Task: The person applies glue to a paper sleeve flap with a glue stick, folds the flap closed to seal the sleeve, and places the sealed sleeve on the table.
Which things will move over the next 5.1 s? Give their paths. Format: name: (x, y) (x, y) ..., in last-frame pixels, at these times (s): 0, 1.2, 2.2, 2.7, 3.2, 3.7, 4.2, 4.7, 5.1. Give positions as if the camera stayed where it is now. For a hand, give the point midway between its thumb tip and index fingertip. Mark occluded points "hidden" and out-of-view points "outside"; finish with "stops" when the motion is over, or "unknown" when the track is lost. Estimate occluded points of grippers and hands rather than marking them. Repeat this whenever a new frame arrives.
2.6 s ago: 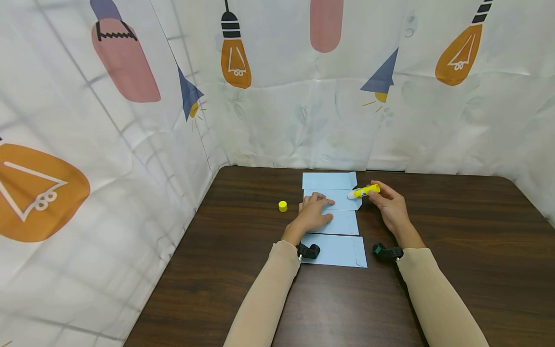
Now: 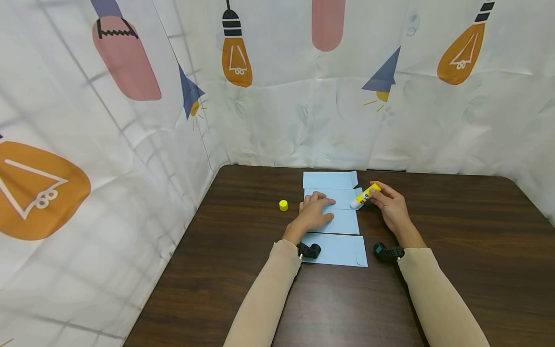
yellow and white glue stick: (365, 196) (365, 190) (370, 189) (375, 186) (381, 186) stops
left hand: (328, 209) (328, 209) (329, 209) (331, 207) (338, 202) (352, 192) (356, 193) stops
right hand: (365, 185) (365, 186) (373, 185) (382, 183) (389, 184) stops

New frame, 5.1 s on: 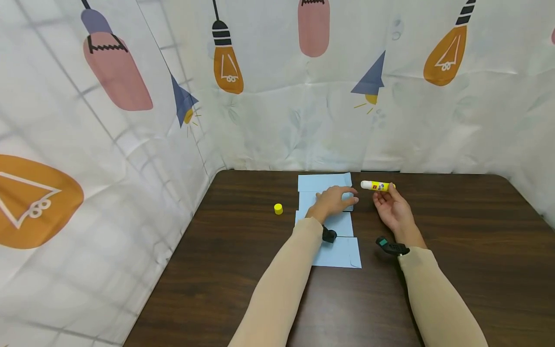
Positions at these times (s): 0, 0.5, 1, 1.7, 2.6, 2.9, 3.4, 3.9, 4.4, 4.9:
left hand: (351, 196) (342, 198) (340, 199) (341, 201) (341, 200) (341, 199) (339, 198) (341, 202) (341, 201) (327, 188)

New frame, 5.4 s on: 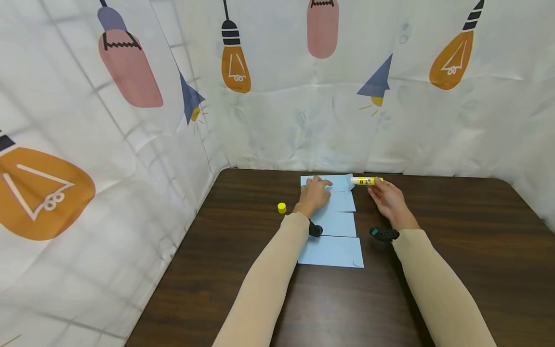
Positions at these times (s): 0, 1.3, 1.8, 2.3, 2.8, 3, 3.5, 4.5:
yellow and white glue stick: (367, 181) (357, 175) (355, 176) (355, 176) (355, 176) (354, 174) (354, 174) (355, 179)
right hand: (370, 178) (360, 170) stops

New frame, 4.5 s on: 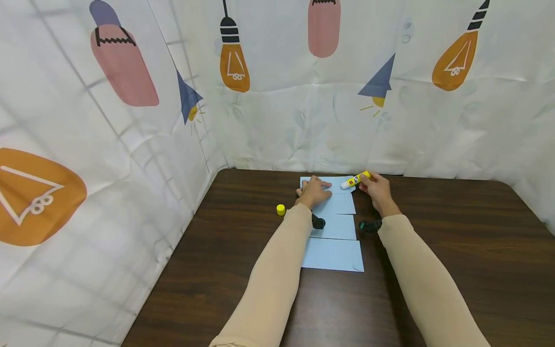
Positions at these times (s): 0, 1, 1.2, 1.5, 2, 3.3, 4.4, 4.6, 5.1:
yellow and white glue stick: (356, 180) (357, 178) (358, 180) (357, 182) (356, 180) (358, 181) (368, 177) stops
right hand: (358, 173) (359, 173) (359, 173) (359, 174) (359, 175) (359, 174) (372, 174) stops

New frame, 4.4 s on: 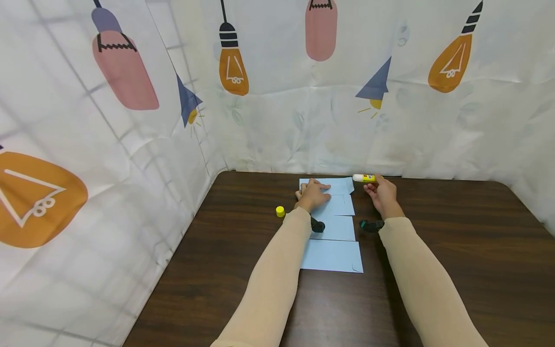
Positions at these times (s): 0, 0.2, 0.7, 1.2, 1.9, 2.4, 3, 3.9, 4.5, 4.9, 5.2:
left hand: (323, 191) (323, 191) (329, 185) (342, 183) (338, 181) (337, 187) stops

